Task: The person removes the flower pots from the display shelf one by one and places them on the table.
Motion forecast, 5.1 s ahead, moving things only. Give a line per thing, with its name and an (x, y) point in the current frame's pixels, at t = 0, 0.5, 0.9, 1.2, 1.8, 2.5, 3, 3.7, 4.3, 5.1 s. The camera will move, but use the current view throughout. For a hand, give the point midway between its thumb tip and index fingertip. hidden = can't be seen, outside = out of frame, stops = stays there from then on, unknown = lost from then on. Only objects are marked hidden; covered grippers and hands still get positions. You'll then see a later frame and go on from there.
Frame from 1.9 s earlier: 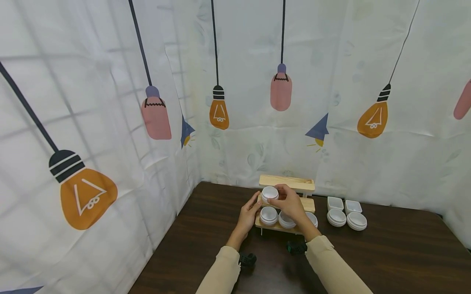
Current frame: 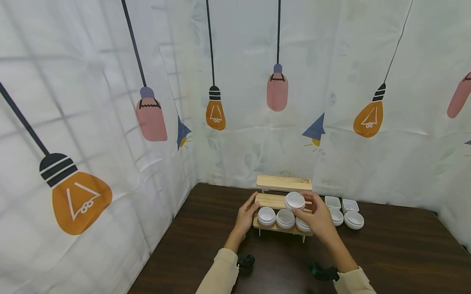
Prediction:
round white ceramic pot: (295, 202) (309, 206) (320, 210) (327, 215) (335, 224) (338, 229) stops
right hand: (289, 203) (304, 208) (316, 211) (323, 216) (331, 226) (334, 232) stops

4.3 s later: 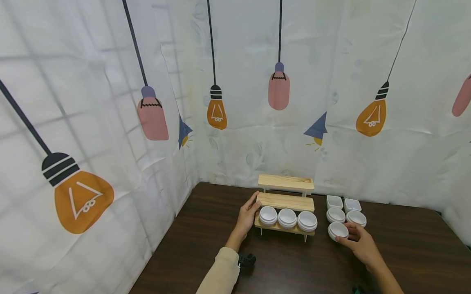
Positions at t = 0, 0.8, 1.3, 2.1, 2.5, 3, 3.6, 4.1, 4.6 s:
right hand: (335, 234) (336, 234) (336, 235) (342, 230) (331, 220) (309, 217) (302, 220) stops

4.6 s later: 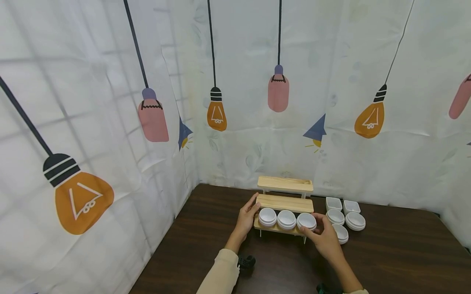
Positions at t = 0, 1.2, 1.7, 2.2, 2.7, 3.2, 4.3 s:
round white ceramic pot: (306, 222) (307, 223) (311, 224) (316, 225) (322, 226) (329, 226) (348, 229)
right hand: (301, 223) (302, 223) (306, 225) (309, 226) (316, 226) (324, 226) (343, 229)

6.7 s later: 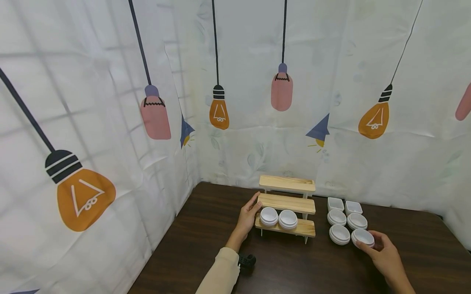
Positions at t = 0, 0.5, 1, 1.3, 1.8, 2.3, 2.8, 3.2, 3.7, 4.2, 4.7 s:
right hand: (359, 238) (358, 238) (358, 238) (358, 238) (358, 238) (358, 238) (358, 238) (362, 233) (349, 222) (318, 221) (298, 224)

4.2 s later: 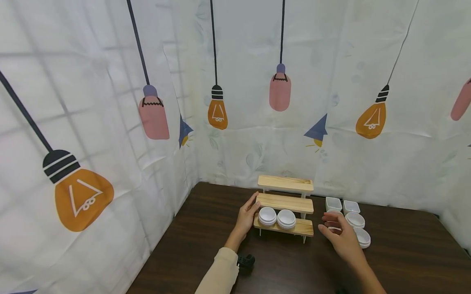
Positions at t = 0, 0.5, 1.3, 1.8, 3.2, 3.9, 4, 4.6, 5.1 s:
round white ceramic pot: (286, 219) (286, 219) (286, 218) (286, 218) (288, 219) (290, 220) (290, 220) (294, 221) (300, 223)
right hand: (316, 221) (296, 223) (282, 221) (280, 220) (282, 221) (285, 221) (285, 221) (287, 222) (294, 225)

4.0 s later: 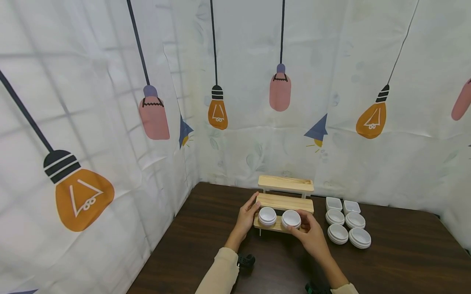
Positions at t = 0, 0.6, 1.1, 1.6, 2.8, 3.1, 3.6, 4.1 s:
round white ceramic pot: (291, 220) (294, 221) (300, 223) (307, 226) (324, 236) (329, 238) (335, 243) (340, 247)
right hand: (285, 221) (288, 222) (294, 225) (301, 227) (318, 238) (323, 240) (330, 245) (337, 250)

